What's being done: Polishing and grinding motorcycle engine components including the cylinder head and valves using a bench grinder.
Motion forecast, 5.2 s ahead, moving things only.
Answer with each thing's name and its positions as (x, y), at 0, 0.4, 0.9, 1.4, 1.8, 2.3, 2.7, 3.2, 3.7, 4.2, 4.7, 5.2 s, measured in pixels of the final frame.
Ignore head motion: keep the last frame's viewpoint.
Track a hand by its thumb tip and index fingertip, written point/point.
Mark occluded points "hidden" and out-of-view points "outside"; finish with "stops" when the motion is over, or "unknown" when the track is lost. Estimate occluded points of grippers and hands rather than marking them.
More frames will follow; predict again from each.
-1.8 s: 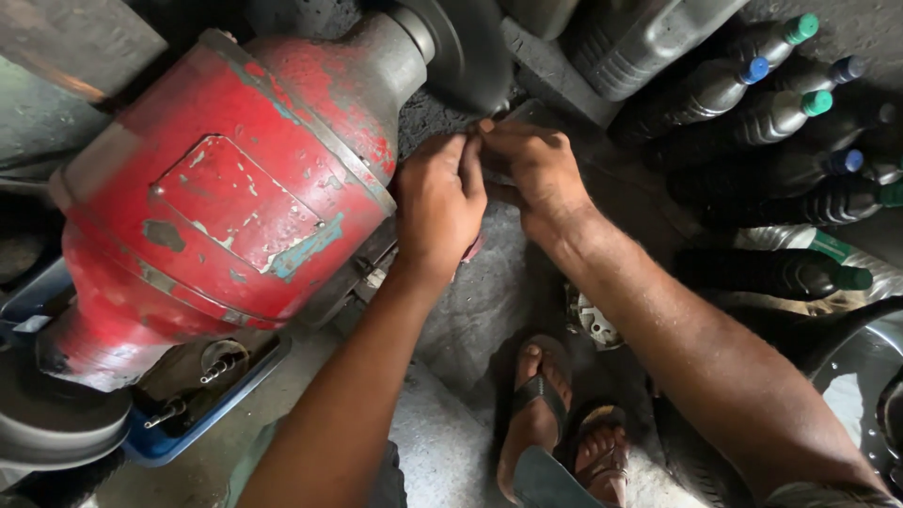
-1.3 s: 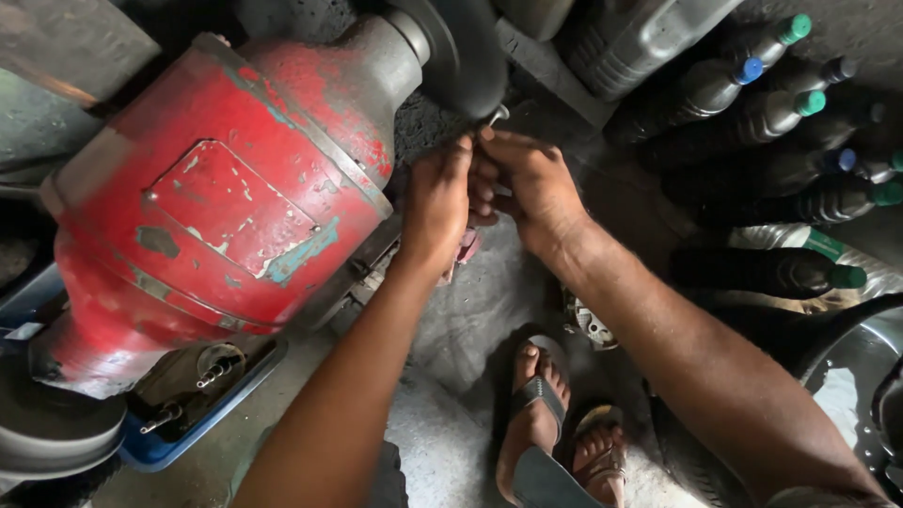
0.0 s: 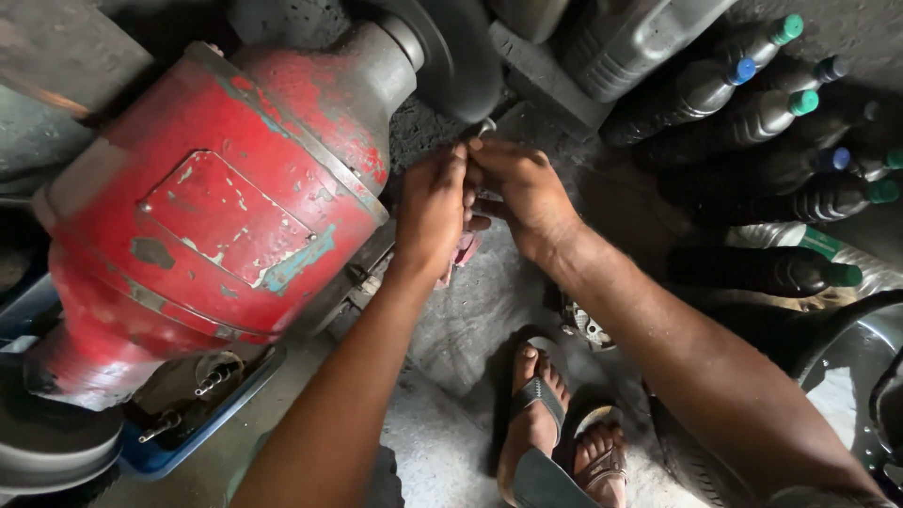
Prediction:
left hand: (462, 145)/(479, 179) (463, 149)/(466, 161) (452, 146)/(479, 152) (463, 147)/(478, 152) (464, 151)/(465, 144) (469, 151)/(488, 170) (471, 157)/(469, 151) (471, 152)/(491, 169) (458, 141)/(488, 170) (470, 158)/(485, 165) (457, 171)/(465, 164) (450, 168)/(459, 170)
right hand: (477, 143)/(468, 158) (478, 144)/(464, 141) (488, 139)/(468, 151) (484, 134)/(457, 139) (487, 135)/(464, 140) (483, 134)/(447, 147) (488, 137)/(458, 143) (486, 135)/(461, 149) (489, 136)/(463, 153) (490, 138)/(458, 143) (471, 164)/(456, 155) (463, 149)/(457, 154)

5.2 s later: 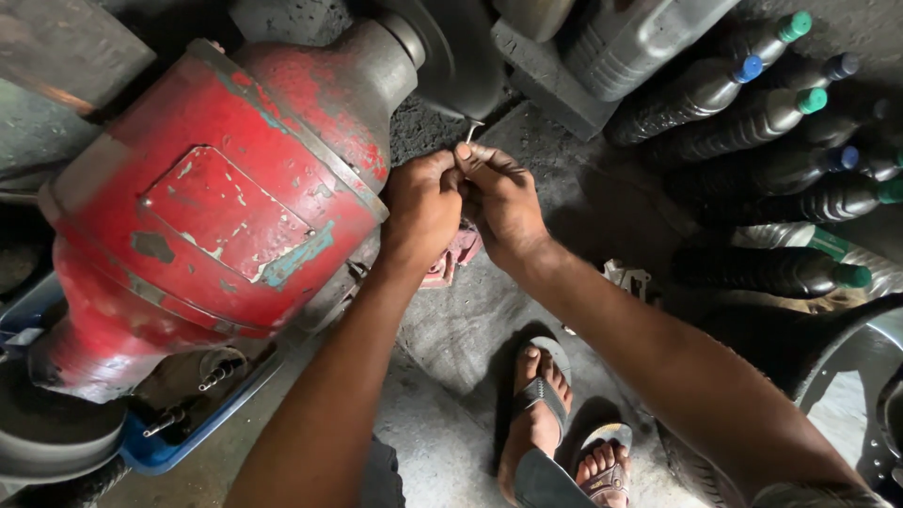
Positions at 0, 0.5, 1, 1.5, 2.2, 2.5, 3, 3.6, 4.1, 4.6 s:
left hand: (452, 169)/(461, 171) (459, 173)/(466, 167) (456, 182)/(467, 163) (463, 168)/(468, 163) (455, 174)/(459, 177) (457, 170)/(461, 164) (463, 171)/(463, 161) (460, 168)/(468, 159) (466, 167)/(471, 152) (454, 168)/(461, 167)
right hand: (466, 150)/(459, 155) (468, 146)/(458, 154) (471, 145)/(452, 151) (475, 154)/(457, 155) (466, 155)/(460, 157) (465, 147)/(462, 154) (468, 142)/(461, 154) (471, 140)/(455, 147) (485, 161)/(468, 159) (469, 150)/(466, 154)

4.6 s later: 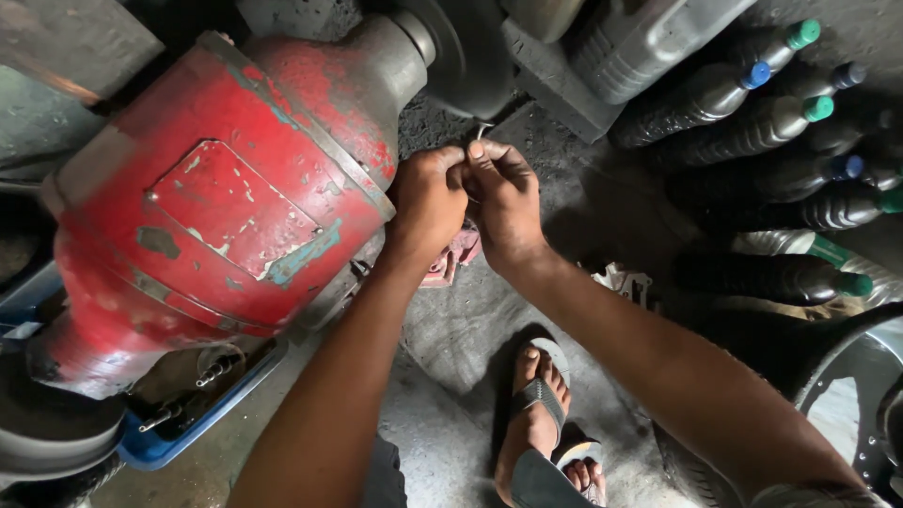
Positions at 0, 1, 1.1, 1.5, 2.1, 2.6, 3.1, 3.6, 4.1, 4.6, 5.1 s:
left hand: (462, 166)/(468, 165) (467, 158)/(473, 156) (467, 157)/(468, 151) (475, 167)/(481, 161) (462, 164)/(468, 156) (470, 157)/(475, 152) (483, 164)/(481, 160) (480, 157)/(481, 160) (480, 169)/(482, 167) (491, 161)/(490, 173) (467, 142)/(479, 166)
right hand: (478, 147)/(474, 152) (485, 141)/(471, 145) (487, 143)/(473, 145) (490, 154)/(477, 152) (471, 139)/(464, 144) (482, 139)/(463, 142) (497, 143)/(479, 153) (488, 133)/(476, 147) (484, 133)/(465, 139) (499, 135)/(484, 143) (486, 128)/(473, 147)

